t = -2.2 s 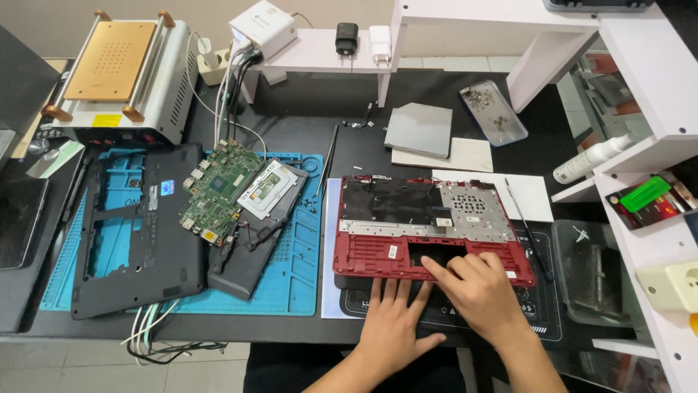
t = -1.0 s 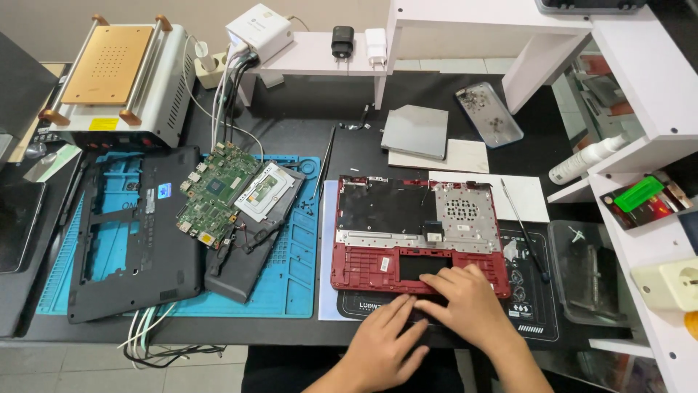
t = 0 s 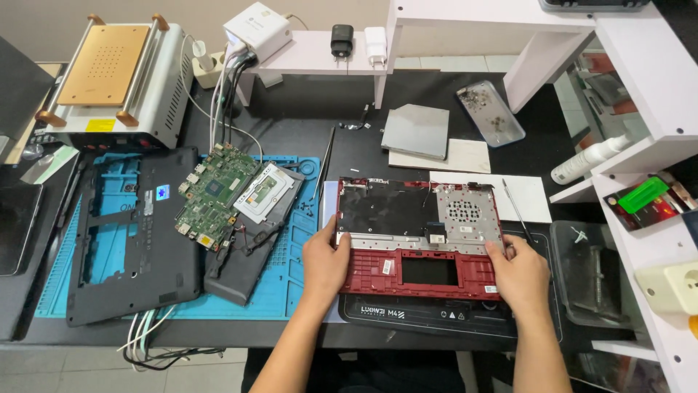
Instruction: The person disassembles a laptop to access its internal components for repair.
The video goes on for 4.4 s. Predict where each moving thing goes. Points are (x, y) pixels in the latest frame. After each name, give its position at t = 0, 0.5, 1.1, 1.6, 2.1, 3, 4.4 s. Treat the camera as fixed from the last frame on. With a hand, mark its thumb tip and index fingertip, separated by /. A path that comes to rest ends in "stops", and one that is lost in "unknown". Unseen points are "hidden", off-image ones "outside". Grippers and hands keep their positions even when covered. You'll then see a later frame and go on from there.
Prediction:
left hand: (346, 234)/(333, 215) (363, 235)/(346, 210) (452, 218)/(445, 183) (455, 226)/(449, 193) (455, 362)/(460, 311) stops
right hand: (488, 244)/(503, 240) (492, 245)/(506, 236) (487, 249)/(505, 236) (490, 246)/(504, 233) (491, 241)/(502, 227) (442, 186)/(434, 183) (438, 184)/(439, 180)

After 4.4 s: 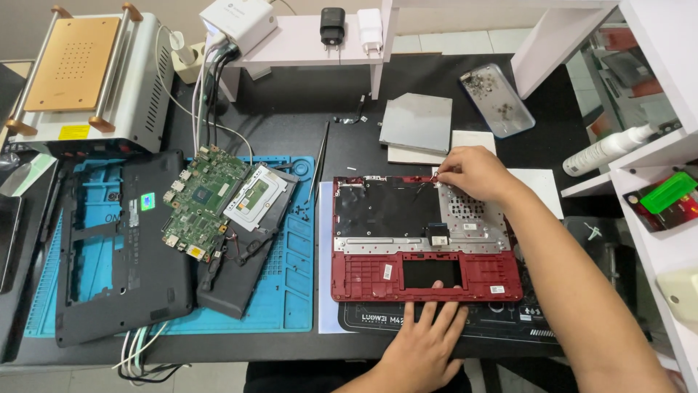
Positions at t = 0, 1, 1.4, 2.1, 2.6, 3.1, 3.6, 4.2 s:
red laptop keyboard top case: (423, 237) (423, 237) (418, 238) (428, 237) (428, 230) (448, 236) (454, 233) (456, 234)
black laptop screen panel: (431, 273) (431, 273) (427, 275) (431, 276) (434, 274) (443, 277) stops
thin black and white antenna wires: (426, 186) (432, 182) (433, 179) (433, 179) (433, 179) (433, 179) (549, 215) (593, 246)
left hand: (461, 368)/(462, 310) (459, 370)/(461, 310) (456, 343)/(464, 320) (448, 367)/(440, 339) (422, 212)/(414, 182) (469, 191)/(449, 196) (475, 187)/(455, 188) (485, 191)/(456, 190)
right hand: (441, 179)/(442, 176) (448, 181)/(445, 179) (454, 191)/(463, 174) (464, 199)/(459, 179) (488, 201)/(486, 167) (492, 217)/(514, 189) (542, 181)/(544, 181) (584, 216)/(590, 210)

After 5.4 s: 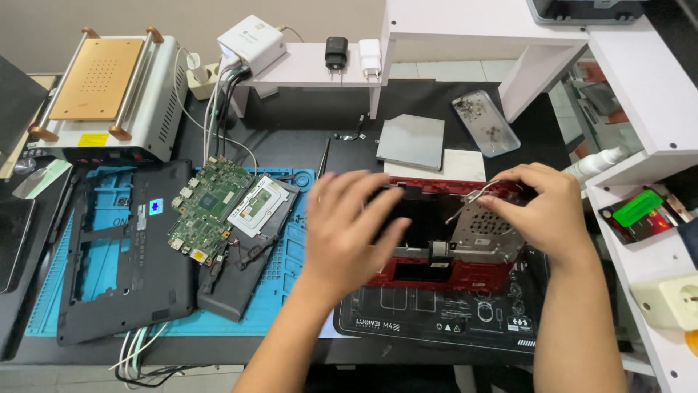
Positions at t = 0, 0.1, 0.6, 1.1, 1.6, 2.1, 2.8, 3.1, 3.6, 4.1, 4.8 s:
red laptop keyboard top case: (423, 233) (423, 231) (423, 229) (421, 227) (410, 227) (409, 235) (410, 244) (415, 242) (428, 217) (420, 250) (409, 268)
black laptop screen panel: (420, 272) (420, 270) (420, 270) (420, 269) (414, 265) (414, 270) (398, 205) stops
thin black and white antenna wires: (471, 200) (463, 195) (466, 190) (463, 182) (436, 173) (423, 175) stops
left hand: (403, 219)/(394, 190) (333, 210)/(320, 185) (357, 183)/(354, 174) (335, 201)/(309, 171) (338, 207)/(328, 189) (345, 223)/(330, 201) (340, 269)/(334, 253) (333, 264)/(330, 245) (326, 228)/(333, 220) (330, 293)/(321, 256) (324, 318)/(323, 287)
right hand: (483, 202)/(496, 181) (480, 199)/(493, 178) (479, 191)/(490, 173) (472, 183)/(483, 166) (439, 181)/(446, 172) (476, 208)/(500, 192) (488, 266)/(496, 275) (505, 263)/(495, 256) (546, 218)/(518, 223) (516, 283)/(510, 253) (499, 306)/(496, 277)

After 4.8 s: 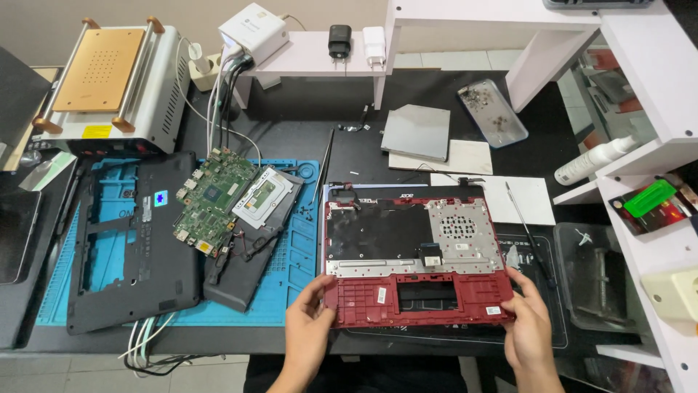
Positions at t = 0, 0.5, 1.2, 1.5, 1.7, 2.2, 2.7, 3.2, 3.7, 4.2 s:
red laptop keyboard top case: (416, 260) (412, 257) (412, 257) (411, 258) (410, 261) (422, 275) (437, 285) (409, 272) (395, 278) (400, 237)
left hand: (330, 308)/(329, 278) (328, 280)/(326, 262) (331, 279)/(328, 260) (329, 281)/(326, 262) (329, 284)/(327, 265) (333, 298)/(331, 276) (330, 311)/(334, 285) (313, 282)/(330, 274) (301, 276)/(316, 265) (305, 255)/(313, 240)
right hand: (506, 299)/(503, 270) (499, 275)/(506, 264) (360, 192)/(368, 198) (357, 170)/(372, 173) (434, 182)/(444, 178) (493, 268)/(504, 259) (534, 290)/(527, 275) (500, 258)/(489, 244) (484, 272)/(475, 256) (498, 256)/(495, 235)

